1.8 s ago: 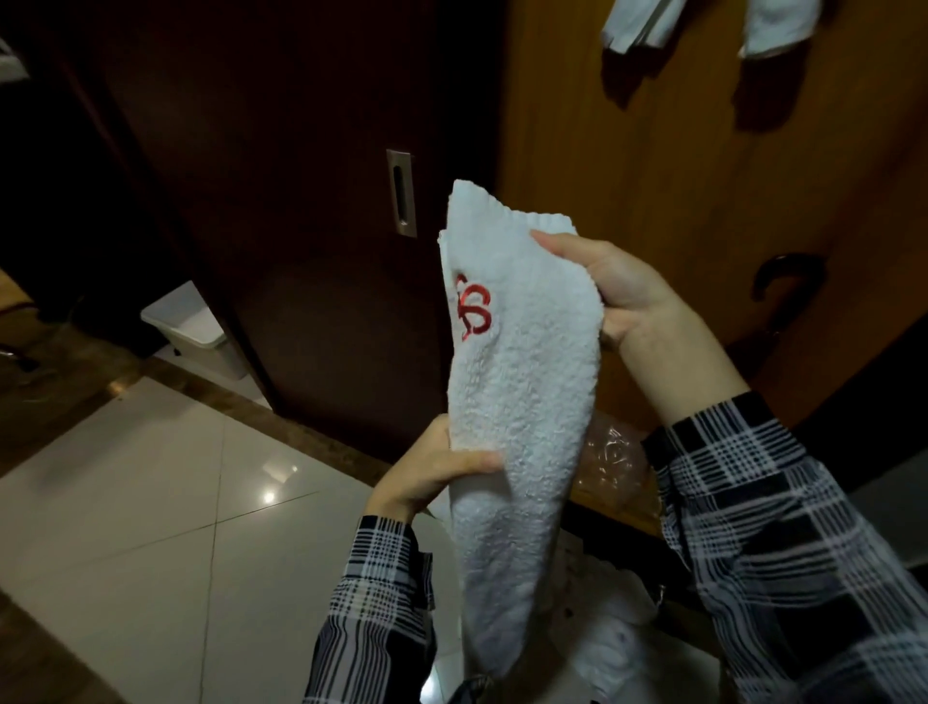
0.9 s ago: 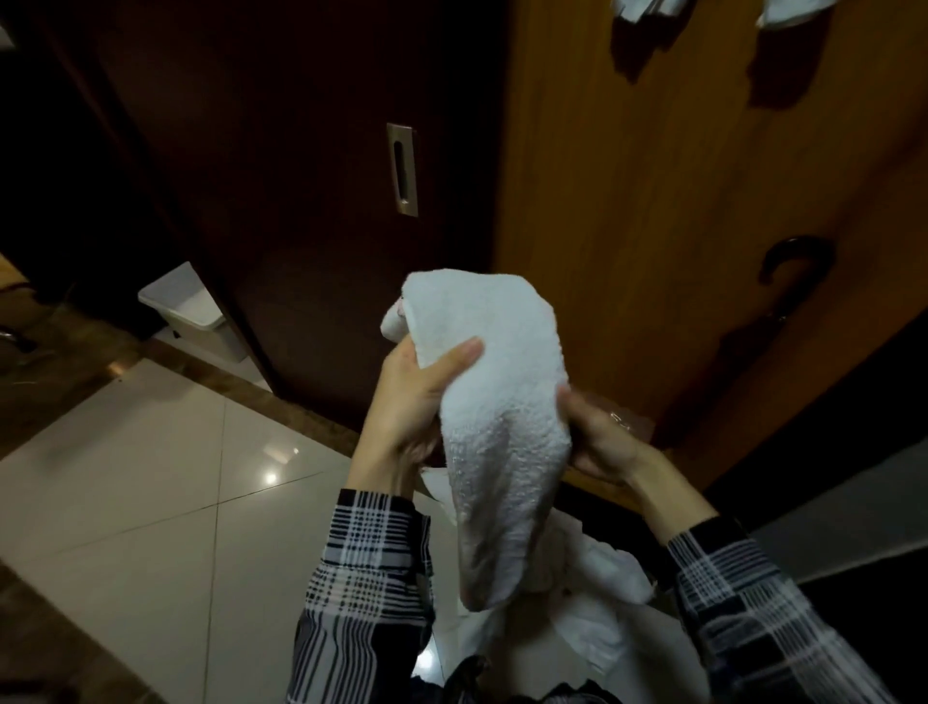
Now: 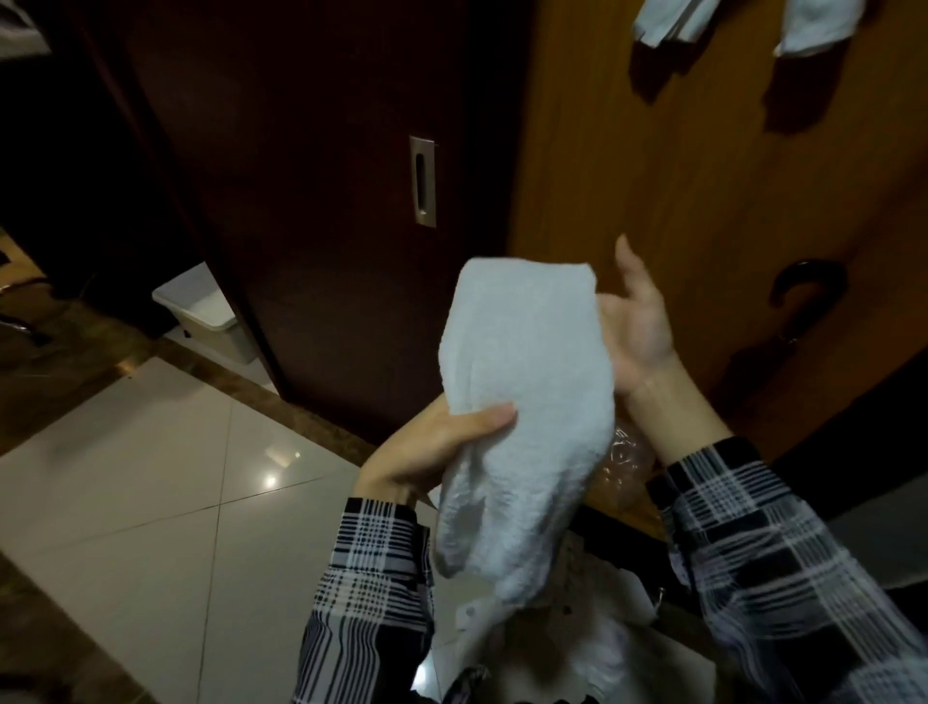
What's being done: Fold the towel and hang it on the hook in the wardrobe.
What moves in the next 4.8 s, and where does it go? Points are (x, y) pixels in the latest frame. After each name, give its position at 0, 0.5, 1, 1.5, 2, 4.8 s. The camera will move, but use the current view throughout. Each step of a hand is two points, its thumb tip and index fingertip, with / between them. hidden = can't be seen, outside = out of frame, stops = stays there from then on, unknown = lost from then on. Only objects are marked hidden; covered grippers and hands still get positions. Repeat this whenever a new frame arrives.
white towel with red logo: (525, 392) (489, 409) (484, 421) (495, 432) (486, 427) (488, 455)
left hand: (533, 419)/(533, 387) (441, 346)/(466, 352) (467, 401)/(448, 355) (495, 355)/(479, 352) (485, 341)/(483, 352) (504, 355)/(497, 341)
right hand: (610, 241)/(526, 275) (538, 476)/(521, 413) (512, 331)/(496, 342) (516, 371)/(500, 392) (551, 343)/(553, 339) (499, 416)/(499, 418)

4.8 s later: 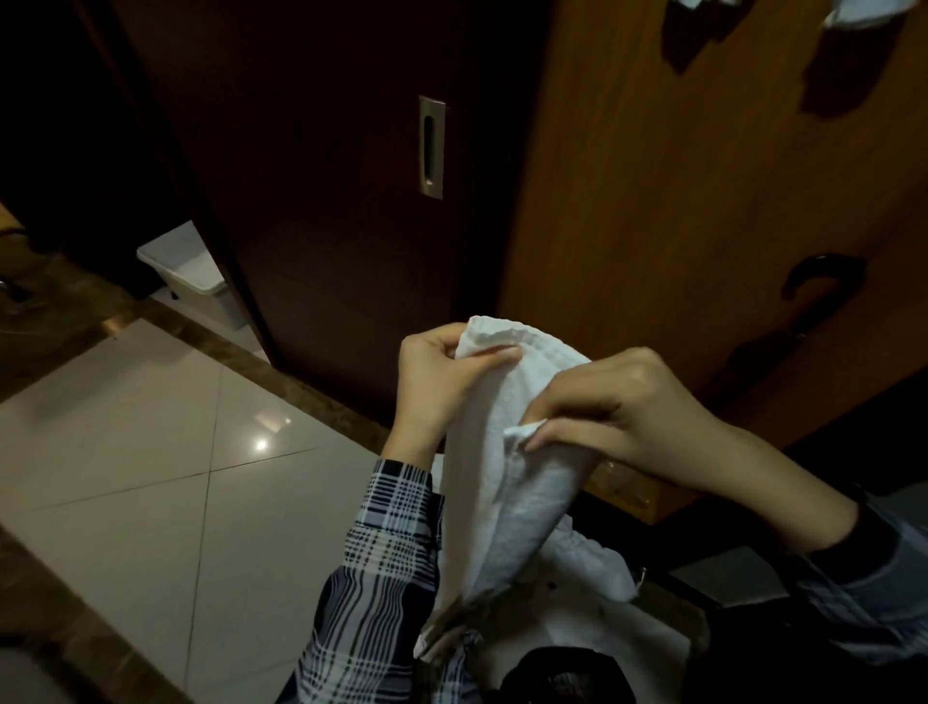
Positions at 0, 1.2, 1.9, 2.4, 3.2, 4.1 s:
white towel with red logo: (500, 464) (503, 427) (520, 406) (517, 408) (522, 468) (532, 458)
left hand: (519, 352)/(512, 337) (510, 332)/(521, 302) (521, 368)/(521, 344) (522, 327)/(530, 322) (549, 368)/(573, 356) (586, 455)/(575, 404)
right hand: (519, 429)/(516, 429) (546, 355)/(543, 317) (543, 312)/(544, 271) (546, 338)/(567, 340) (554, 399)/(555, 381) (560, 346)/(588, 322)

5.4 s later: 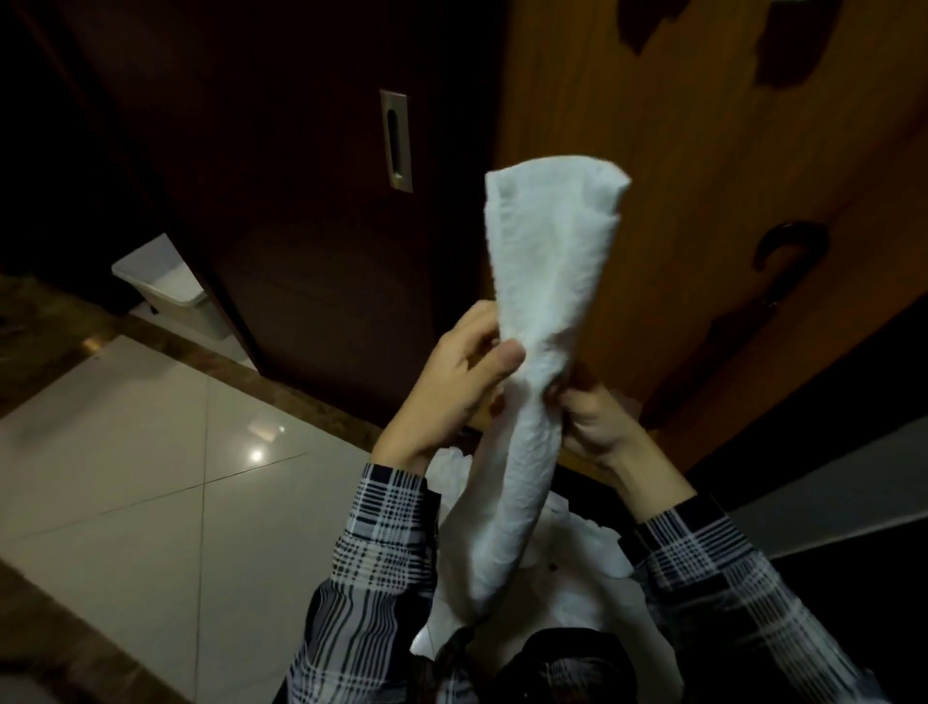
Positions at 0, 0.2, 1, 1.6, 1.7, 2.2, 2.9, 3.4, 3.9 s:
white towel with red logo: (532, 385) (573, 335) (565, 287) (550, 329) (545, 360) (512, 375) (498, 317) (468, 306) (404, 305)
left hand: (540, 328)/(544, 300) (527, 411)/(549, 362) (561, 355)/(559, 330) (567, 365)/(559, 327) (559, 352)/(551, 316) (492, 314)/(483, 301) (555, 341)/(568, 329) (523, 311)/(514, 296) (462, 301)/(455, 309)
right hand: (540, 396)/(499, 369) (571, 313)/(525, 325) (568, 234)/(542, 245) (536, 245)/(528, 245) (532, 276)/(522, 276) (504, 446)/(492, 417) (529, 433)/(531, 360) (561, 406)/(556, 349) (493, 435)/(495, 392)

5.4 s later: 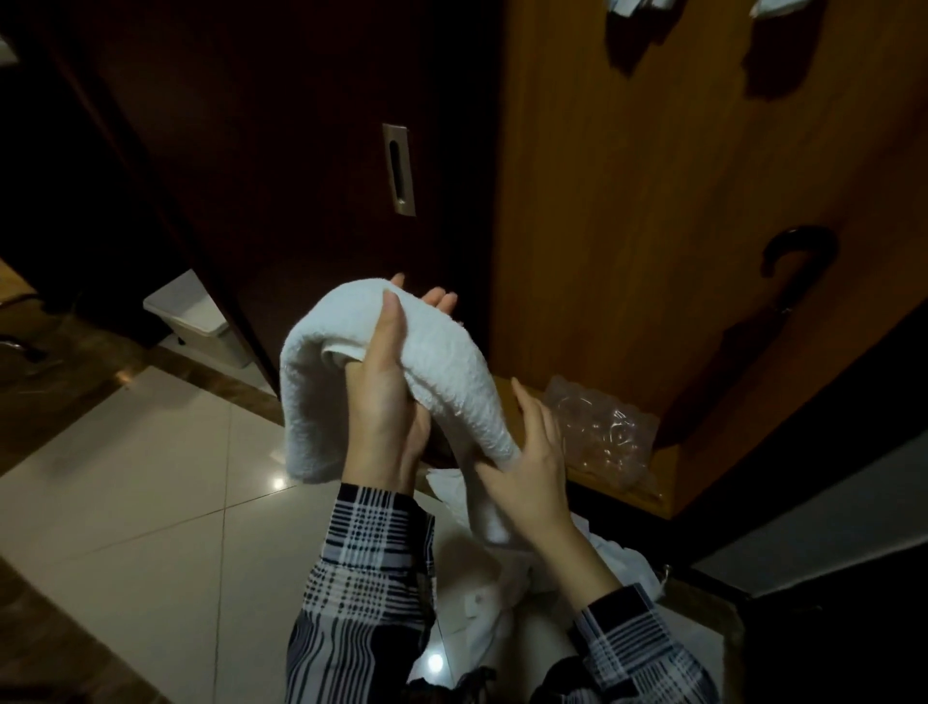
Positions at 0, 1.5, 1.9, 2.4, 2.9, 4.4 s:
white towel with red logo: (406, 331) (487, 365) (389, 343) (364, 401) (383, 413) (397, 398)
left hand: (397, 296)/(407, 275) (492, 339)/(503, 324) (420, 326)/(440, 324) (312, 366)/(334, 368) (293, 378)/(319, 382) (360, 364)/(339, 338)
right hand: (474, 453)/(504, 377) (481, 450)/(485, 423) (470, 486)/(512, 404) (515, 475)/(530, 450) (568, 465)/(568, 437) (601, 520)/(588, 509)

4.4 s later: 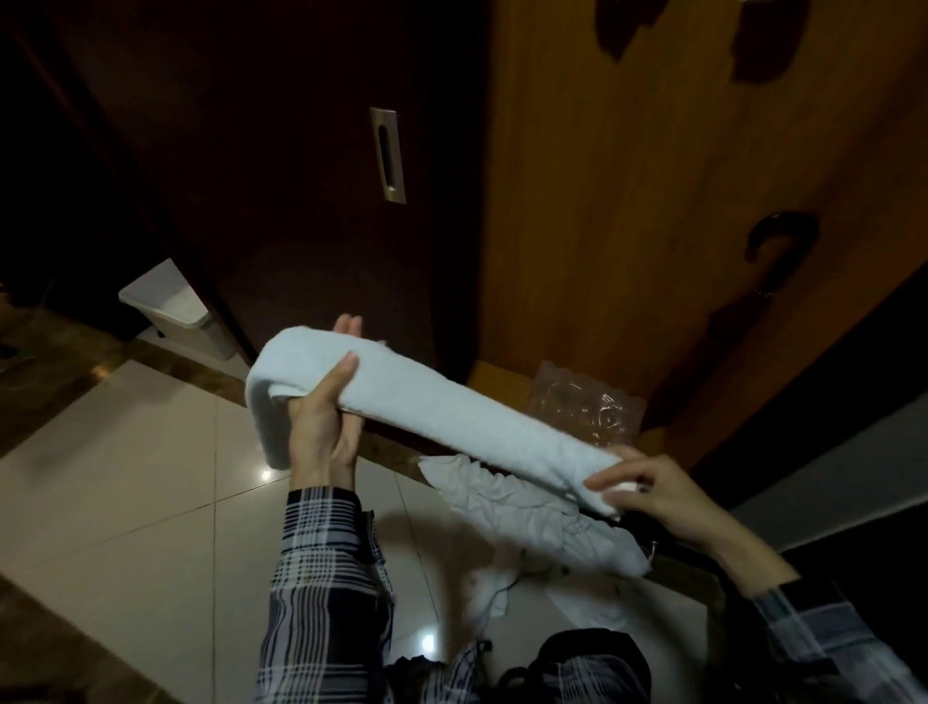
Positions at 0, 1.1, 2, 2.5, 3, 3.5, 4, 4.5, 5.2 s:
white towel with red logo: (399, 389) (517, 346) outside outside outside outside outside outside outside
left hand: (362, 356)/(337, 330) (528, 396)/(526, 389) (753, 154)/(748, 152) outside outside outside outside outside (672, 11)/outside
right hand: (600, 502)/(587, 493) (548, 390)/(556, 375) (915, 12)/outside outside outside outside outside outside (695, 23)/outside

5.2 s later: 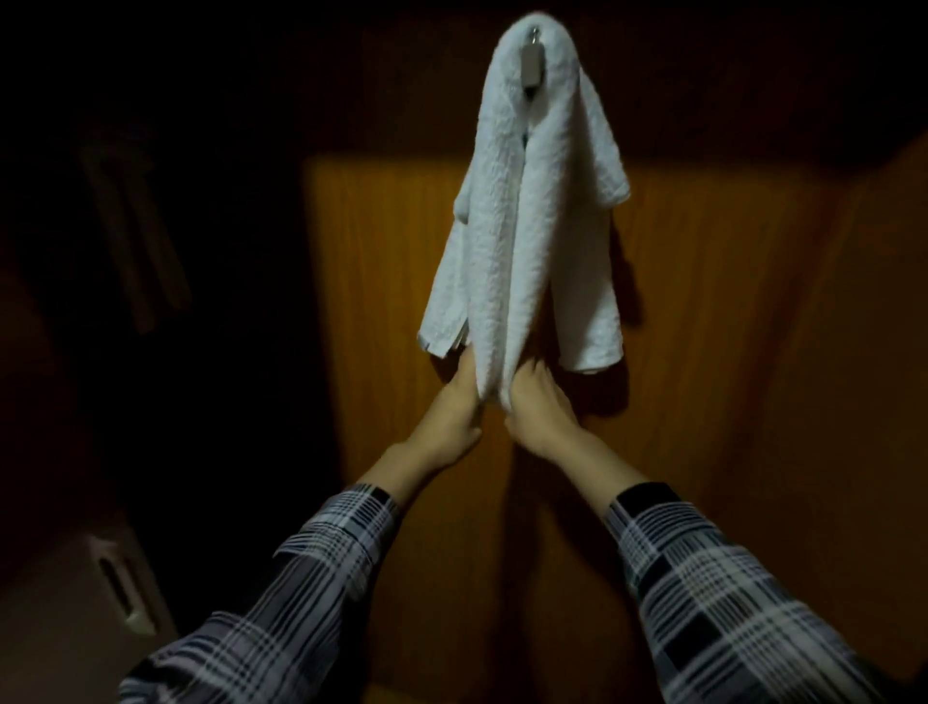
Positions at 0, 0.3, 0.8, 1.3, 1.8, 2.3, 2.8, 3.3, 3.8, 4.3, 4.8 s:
white towel with red logo: (518, 218) (499, 292) stops
left hand: (482, 409)/(489, 326) (449, 616)/(460, 550) outside outside outside outside outside outside outside outside unknown
right hand: (512, 412)/(523, 360) (514, 536)/(517, 480) outside outside outside outside outside outside outside outside outside

